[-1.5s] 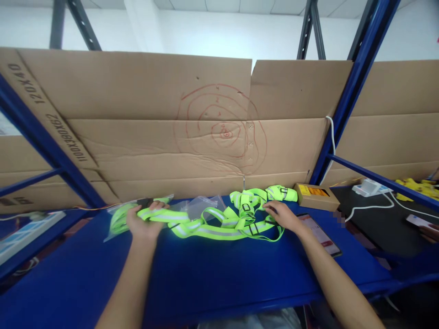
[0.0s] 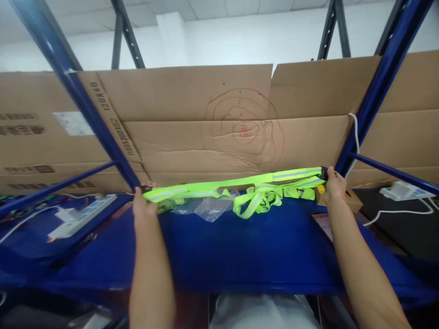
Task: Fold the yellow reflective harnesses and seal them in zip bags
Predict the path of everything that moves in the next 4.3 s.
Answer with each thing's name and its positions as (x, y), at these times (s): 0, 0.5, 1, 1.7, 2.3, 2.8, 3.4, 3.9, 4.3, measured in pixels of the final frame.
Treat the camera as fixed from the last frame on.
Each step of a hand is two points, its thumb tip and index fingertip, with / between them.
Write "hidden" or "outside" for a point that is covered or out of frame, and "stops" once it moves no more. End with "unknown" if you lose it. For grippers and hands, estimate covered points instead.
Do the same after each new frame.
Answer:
yellow reflective harness: (240, 189) (247, 203) (240, 207) (241, 220) (237, 228) (240, 231) (241, 237) (241, 222) (246, 227)
left hand: (133, 182)/(142, 178) (147, 195)/(152, 191) (144, 202)/(151, 198) (166, 230)/(161, 221) (179, 258)/(172, 251) (138, 259)/(138, 259) (111, 251)/(108, 253) (149, 219)/(144, 222) (186, 211)/(179, 202)
right hand: (329, 163)/(326, 169) (322, 180)/(320, 180) unknown

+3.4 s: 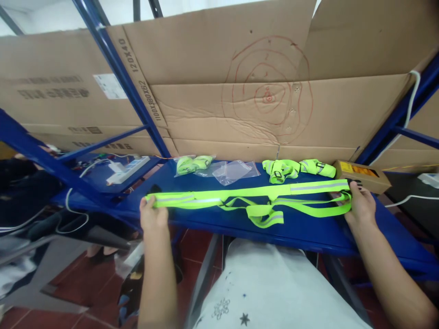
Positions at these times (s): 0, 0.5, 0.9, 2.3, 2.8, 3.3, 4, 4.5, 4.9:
yellow reflective harness: (255, 196) (255, 188) (260, 189) (263, 183) (260, 176) (264, 185) (264, 188) (263, 189) (262, 193)
left hand: (151, 193)/(149, 194) (177, 174)/(173, 176) (208, 168)/(201, 161) (259, 177)/(260, 167) (258, 177)/(255, 168) (260, 185)/(259, 166) (264, 185)/(262, 169) (265, 184)/(264, 170) (267, 188)/(267, 175)

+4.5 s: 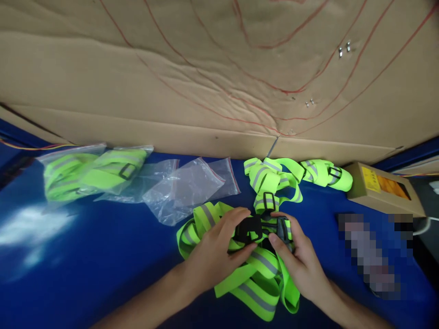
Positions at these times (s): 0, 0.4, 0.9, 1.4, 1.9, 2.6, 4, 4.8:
yellow reflective harness: (248, 263) (246, 271) (247, 263) (243, 241) (245, 259) (249, 258) (244, 239) hidden
left hand: (251, 242)/(251, 214) (255, 253)/(258, 225) (250, 246)/(249, 237) unknown
right hand: (271, 235)/(271, 218) (258, 259)/(265, 213) (264, 264)/(264, 218) (266, 256)/(278, 210) (260, 253)/(256, 240) (264, 266)/(264, 221) outside/(298, 261) outside/(273, 247)

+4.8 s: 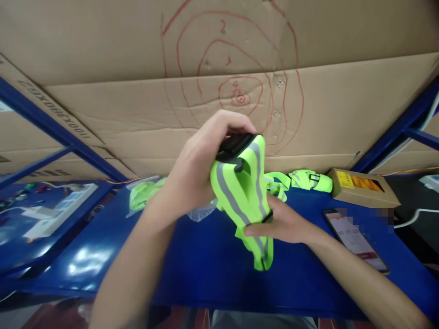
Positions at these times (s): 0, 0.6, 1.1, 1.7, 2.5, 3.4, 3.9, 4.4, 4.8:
yellow reflective harness: (244, 201) (245, 235) (247, 241) (245, 248) (229, 199) (246, 214) (240, 207) (236, 202) (233, 204)
left hand: (246, 163)/(254, 137) (240, 203)/(250, 191) (242, 224)/(244, 211) (244, 226)/(245, 216) (88, 202)/(103, 195) (115, 222)/(116, 223) unknown
right hand: (247, 235)/(238, 193) (246, 215)/(248, 199) (251, 226)/(254, 220) (253, 219)/(259, 225) unknown

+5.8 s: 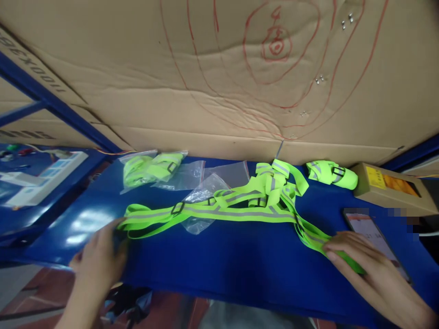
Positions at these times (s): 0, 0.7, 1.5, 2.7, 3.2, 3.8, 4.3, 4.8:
yellow reflective harness: (244, 206) (261, 190) (268, 189) (267, 194) (271, 190) (273, 191) (267, 200) (269, 206)
left hand: (127, 233)/(125, 222) (259, 172)/(252, 159) (238, 168)/(246, 150) (249, 153)/(251, 138) (272, 163)/(273, 136) (287, 171)/(260, 144) (235, 172)/(261, 141) (235, 167)/(245, 119)
right hand: (328, 253)/(321, 247) (289, 166)/(288, 161) (307, 157)/(305, 168) (275, 175)/(282, 162) (282, 153)/(282, 138) (291, 152)/(297, 139) (295, 140)/(286, 159) (300, 173)/(290, 178)

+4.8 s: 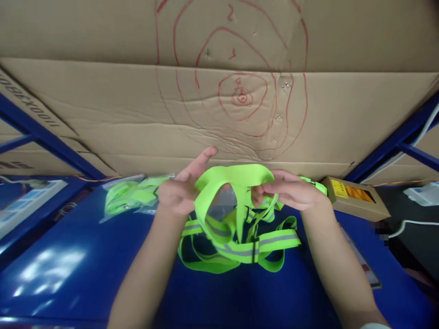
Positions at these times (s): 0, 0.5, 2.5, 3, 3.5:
yellow reflective harness: (237, 219) (236, 217) (260, 182) (267, 179) (259, 187)
left hand: (208, 189)/(220, 150) (197, 201)/(206, 134) (208, 172)/(204, 161) (211, 171)/(213, 174) (183, 177)/(182, 179)
right hand: (257, 191)/(253, 195) (246, 197)/(240, 189) unknown

